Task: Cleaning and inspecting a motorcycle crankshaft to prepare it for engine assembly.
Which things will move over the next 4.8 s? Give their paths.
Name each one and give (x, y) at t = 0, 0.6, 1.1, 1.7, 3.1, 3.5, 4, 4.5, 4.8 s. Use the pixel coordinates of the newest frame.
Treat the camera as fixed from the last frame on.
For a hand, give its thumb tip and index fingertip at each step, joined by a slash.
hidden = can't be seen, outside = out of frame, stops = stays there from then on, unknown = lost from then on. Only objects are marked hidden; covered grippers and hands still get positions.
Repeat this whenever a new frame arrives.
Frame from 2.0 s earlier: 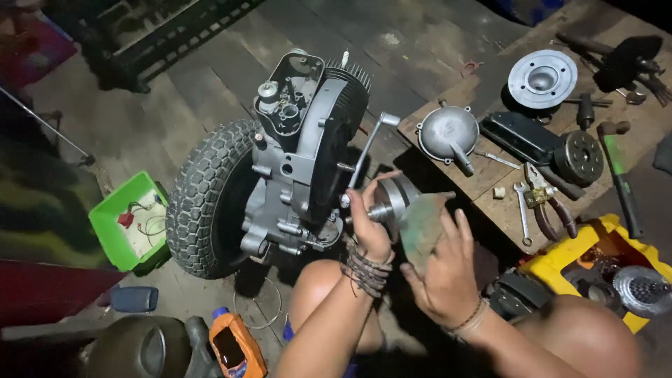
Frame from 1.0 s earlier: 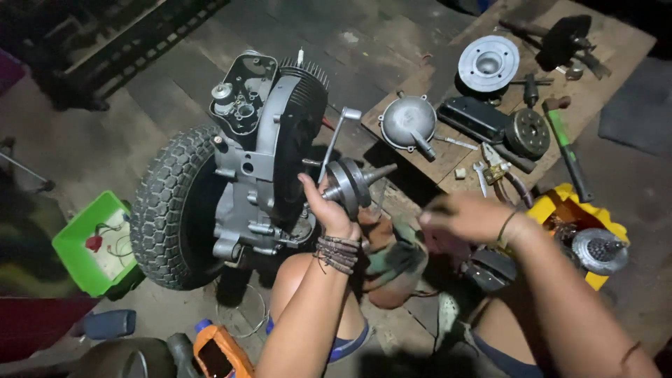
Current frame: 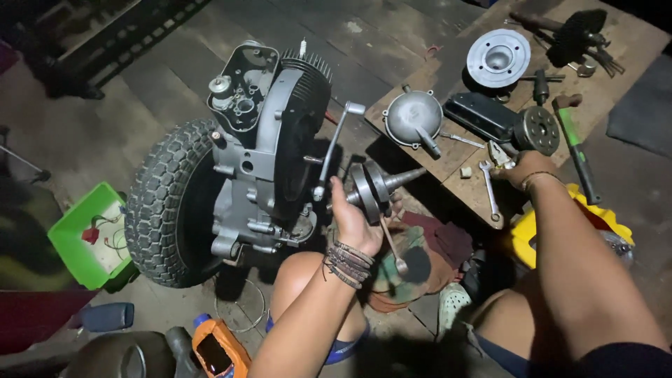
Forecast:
small crumpled yellow tube: (506, 164) (463, 143) (399, 208) (389, 200) (394, 198) (391, 200) (412, 169) (498, 158) (501, 171)
left hand: (332, 179)/(377, 179) (343, 184)/(383, 183) (333, 181)/(369, 185) (338, 185)/(377, 193) (337, 187)/(372, 191) (337, 182)/(372, 192) (352, 188)/(386, 199) (351, 187)/(391, 196) (354, 184)/(391, 196)
right hand: (493, 174)/(519, 170) (462, 158)/(460, 141) (411, 218)/(409, 204) (394, 208)/(407, 195) (400, 206)/(421, 201) (395, 204)/(409, 196) (411, 183)/(411, 165) (508, 163)/(505, 158) (501, 177)/(508, 170)

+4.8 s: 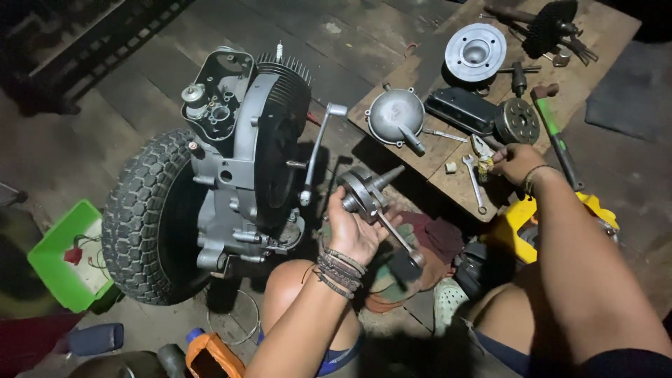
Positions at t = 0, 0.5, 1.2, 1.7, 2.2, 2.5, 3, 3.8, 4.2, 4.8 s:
steel crankshaft with connecting rod: (363, 194) (368, 193) (366, 193) (365, 190) (361, 194) (353, 201) (358, 210) (360, 214) (366, 217) (363, 225)
small crumpled yellow tube: (487, 163) (487, 157) (489, 155) (490, 164) (478, 176) stops
left hand: (339, 185)/(377, 195) (346, 183)/(380, 196) (343, 183)/(378, 195) (342, 182)/(379, 192) (335, 186)/(376, 190) (328, 191)/(363, 211) (336, 200)/(371, 206) (339, 205)/(376, 211) (345, 206)/(382, 217) (343, 208)/(380, 218)
right hand: (488, 169)/(495, 161) (489, 158)/(493, 145) (495, 159)/(506, 142) (492, 173)/(512, 154) (472, 131)/(470, 103) (388, 252)/(358, 234) (383, 246)/(353, 232) (378, 249)/(346, 227) (381, 250)/(348, 225) (380, 268)/(347, 243)

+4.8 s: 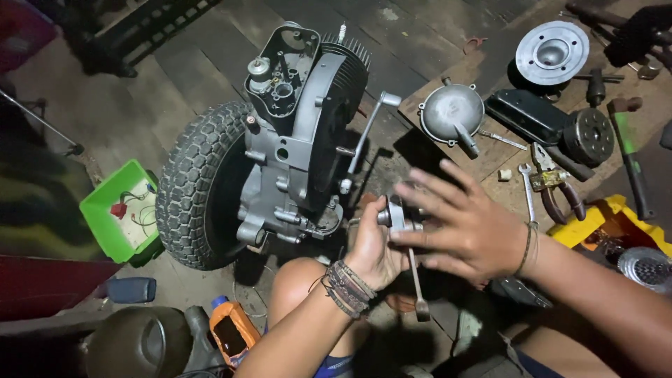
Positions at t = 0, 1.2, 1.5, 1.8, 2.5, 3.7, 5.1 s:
right hand: (420, 263)/(388, 233) (445, 250)/(409, 233) (426, 279)/(390, 246) (423, 277)/(388, 249) (442, 245)/(403, 224) (428, 212)/(392, 193) (418, 268)/(385, 227)

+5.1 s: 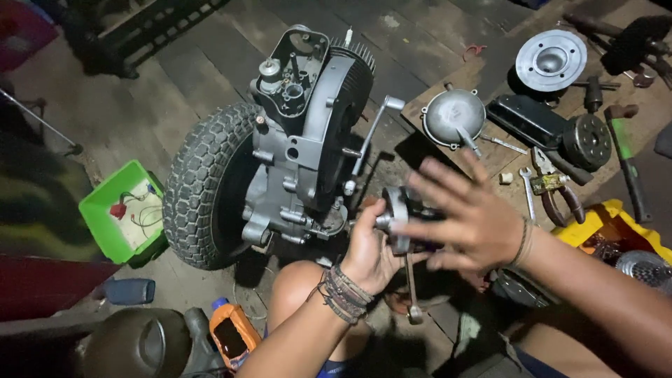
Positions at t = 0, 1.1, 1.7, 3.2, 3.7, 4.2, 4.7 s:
steel crankshaft with connecting rod: (401, 218) (409, 242) (389, 223) (389, 211) (389, 212) (392, 220) (404, 226)
left hand: (380, 203)/(412, 207) (403, 238)/(386, 183) (374, 208)/(369, 179) (365, 191)/(397, 198) (367, 195)/(403, 206) (374, 200)/(413, 208) (386, 207)/(423, 222)
right hand: (421, 267)/(388, 227) (436, 207)/(391, 205) (414, 271)/(404, 194) (413, 280)/(381, 246) (410, 261)/(380, 231) (419, 279)/(388, 252) (423, 243)/(395, 212)

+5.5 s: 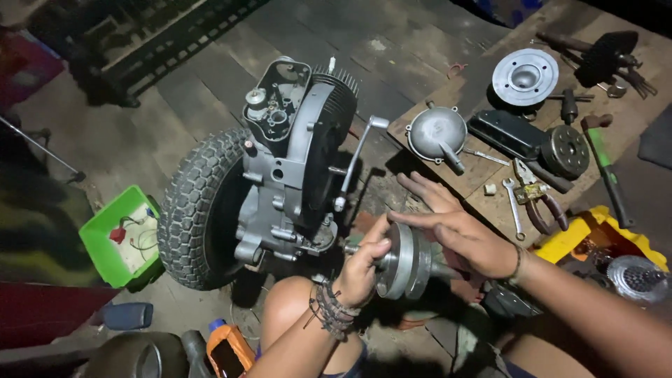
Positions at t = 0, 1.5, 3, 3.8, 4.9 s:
steel crankshaft with connecting rod: (402, 260) (380, 230) (392, 238) (403, 260) (377, 213)
left hand: (383, 245)/(404, 210) (359, 215)/(380, 218) (367, 222)/(394, 231) (402, 259)/(381, 207) (355, 202)/(368, 197)
right hand: (433, 231)/(392, 220) (401, 293)/(372, 253) (403, 249)/(374, 221) (436, 248)/(389, 224) (404, 258)/(383, 210)

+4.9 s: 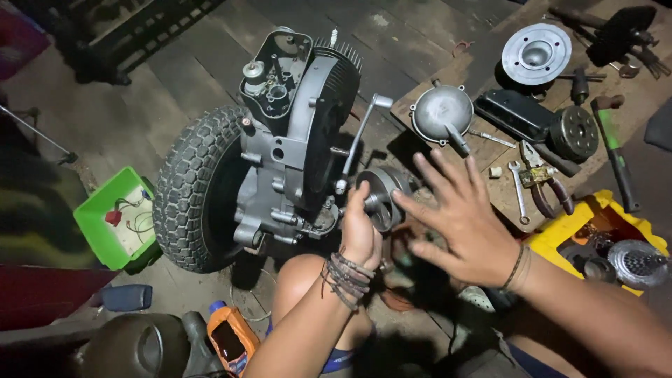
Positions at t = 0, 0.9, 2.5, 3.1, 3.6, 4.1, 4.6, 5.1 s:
steel crankshaft with connecting rod: (382, 198) (374, 197) (382, 188) (399, 189) (415, 192) (486, 232) (498, 231) (483, 205)
green and orange rag: (403, 276) (403, 276) (402, 278) (407, 280) (440, 287) (560, 302) (603, 306) outside
left hand: (360, 187)/(373, 182) (348, 190)/(380, 183) (359, 176)/(387, 188) (380, 177)/(401, 191) (398, 178)/(418, 195) (474, 210)/(486, 234) (486, 209)/(498, 237) (461, 184)/(490, 216)
right hand: (412, 244)/(391, 195) (392, 259)/(382, 204) (413, 228)/(411, 218) (417, 232)/(422, 239) (452, 242)/(463, 241) (526, 258)/(526, 273) (541, 249)/(539, 261) (617, 260)/(592, 248)

